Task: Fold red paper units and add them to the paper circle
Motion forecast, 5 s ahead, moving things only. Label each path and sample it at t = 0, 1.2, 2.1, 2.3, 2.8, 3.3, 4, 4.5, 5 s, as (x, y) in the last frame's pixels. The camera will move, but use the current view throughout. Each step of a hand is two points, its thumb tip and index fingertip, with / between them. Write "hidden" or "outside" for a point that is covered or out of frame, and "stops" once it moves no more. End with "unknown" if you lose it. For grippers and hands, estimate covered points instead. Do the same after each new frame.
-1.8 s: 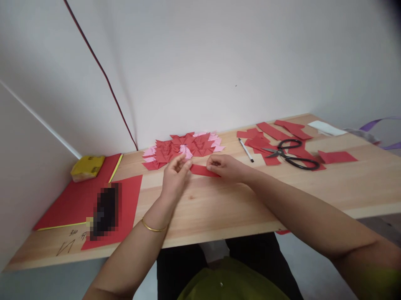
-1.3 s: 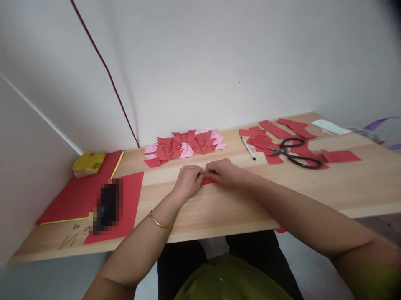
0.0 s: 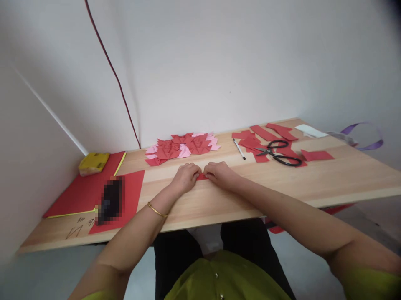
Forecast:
red paper strip: (202, 177) (203, 176) (208, 176) (209, 175) (202, 176) (200, 162) (196, 160) stops
left hand: (198, 174)/(202, 174) (195, 183)/(203, 182) (193, 185)/(201, 183) (194, 184)/(202, 184) (202, 173)/(203, 164) (198, 163)/(195, 165) (199, 162)/(198, 162) (200, 162)/(199, 162) (198, 161)/(198, 158)
right hand: (208, 174)/(207, 177) (212, 179)/(208, 182) (226, 179)/(222, 184) (225, 172)/(218, 171) (208, 179)/(208, 173) (206, 166)/(207, 166) (200, 160)/(205, 162) (202, 160)/(204, 162) (203, 158)/(202, 160)

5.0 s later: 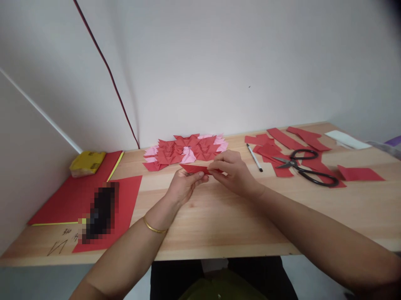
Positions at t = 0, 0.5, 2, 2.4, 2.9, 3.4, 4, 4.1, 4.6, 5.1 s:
red paper strip: (199, 169) (197, 170) (200, 174) (200, 173) (201, 174) (205, 174) (212, 188) stops
left hand: (205, 174)/(204, 168) (204, 173)/(203, 167) (207, 173)/(205, 172) (205, 173)/(203, 173) (205, 174)/(200, 175) (206, 175)/(206, 175) (196, 168)/(196, 163) (203, 175)/(207, 174) (208, 187)/(213, 191) (208, 190)/(212, 191)
right hand: (211, 170)/(210, 171) (208, 175)/(206, 176) (210, 173)/(209, 175) (210, 174)/(209, 176) (210, 175)/(211, 178) (209, 175)/(213, 177) (216, 183)/(218, 186) (215, 184)/(216, 187) (217, 186)/(216, 190) (220, 191)/(217, 190)

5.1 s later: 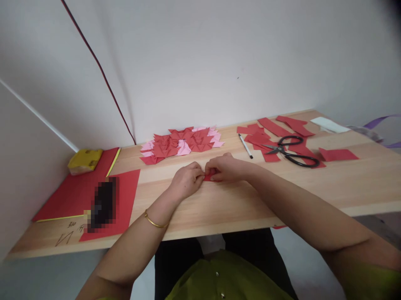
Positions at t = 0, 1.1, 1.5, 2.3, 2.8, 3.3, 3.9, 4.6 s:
red paper strip: (209, 176) (208, 177) (204, 177) (206, 176) (203, 176) (205, 173) (200, 167) (197, 162)
left hand: (203, 177)/(206, 179) (195, 179)/(205, 176) (198, 178)/(204, 177) (193, 178)/(204, 169) (193, 178)/(197, 174) (202, 172)/(204, 176) (191, 157)/(192, 163) (198, 165)/(197, 155)
right hand: (214, 178)/(212, 178) (222, 177)/(218, 177) (215, 179)/(213, 185) (217, 173)/(215, 173) (213, 175)/(211, 174) (207, 173)/(209, 174) (208, 163)/(210, 168) (209, 151)/(206, 148)

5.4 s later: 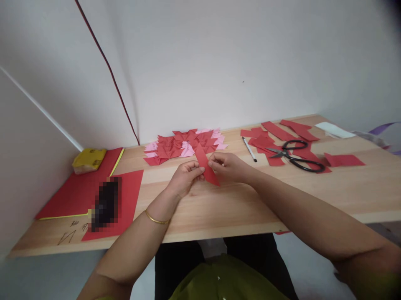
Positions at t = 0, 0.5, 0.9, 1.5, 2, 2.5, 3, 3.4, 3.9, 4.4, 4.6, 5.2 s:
red paper strip: (206, 166) (205, 166) (204, 165) (201, 164) (200, 164) (205, 167) (206, 168) (206, 171) stops
right hand: (211, 163)/(215, 169) (210, 165)/(215, 170) (210, 165)/(210, 167) (209, 164)/(210, 165) (208, 166)/(209, 167) (208, 167)/(208, 165) (208, 168)/(210, 170) (208, 169)/(210, 173) (208, 168)/(213, 174) (209, 165)/(211, 177) (209, 167)/(214, 172) (207, 170)/(213, 172)

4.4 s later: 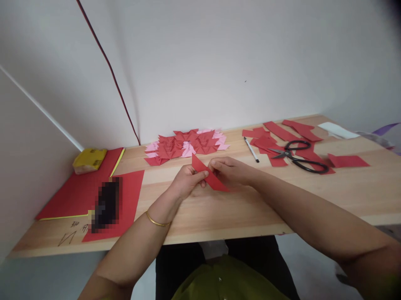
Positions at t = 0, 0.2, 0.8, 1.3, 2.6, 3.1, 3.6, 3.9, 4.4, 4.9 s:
red paper strip: (210, 175) (209, 171) (209, 173) (207, 168) (209, 172) (212, 180) (213, 178) (213, 178) (213, 178) (206, 187)
left hand: (210, 173)/(210, 176) (210, 173)/(210, 172) (211, 172)/(208, 176) (207, 167)/(204, 173) (209, 169)/(202, 177) (210, 177)/(211, 179) (212, 184)/(210, 185) (221, 194)/(214, 187) (220, 205)/(215, 187) (204, 197)/(204, 198)
right hand: (211, 166)/(213, 178) (210, 167)/(216, 173) (209, 171)/(214, 173) (209, 166)/(212, 171) (209, 168)/(213, 173) (212, 173)/(213, 177) (212, 173)/(214, 173) (212, 173)/(213, 176) (216, 174)/(213, 176) (213, 186)/(209, 190)

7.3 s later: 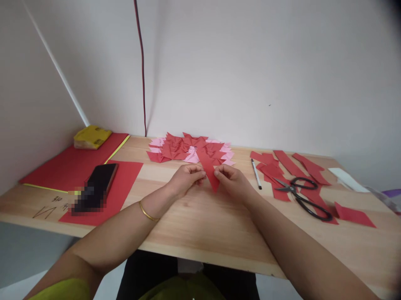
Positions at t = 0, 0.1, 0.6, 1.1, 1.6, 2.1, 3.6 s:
red paper strip: (209, 168) (209, 172) (211, 178) (211, 178) (208, 175) (207, 175) (212, 179)
left hand: (209, 173)/(206, 175) (208, 173)/(205, 174) (210, 179)/(211, 181) (211, 181)/(206, 181) (209, 175)/(205, 177) (208, 174)/(203, 175) (200, 182)/(199, 183)
right hand: (215, 172)/(216, 177) (213, 174)/(215, 180) (212, 177)/(209, 178) (214, 175)/(215, 172) (216, 172)/(215, 164) (210, 182)/(213, 185) (212, 177)/(215, 178)

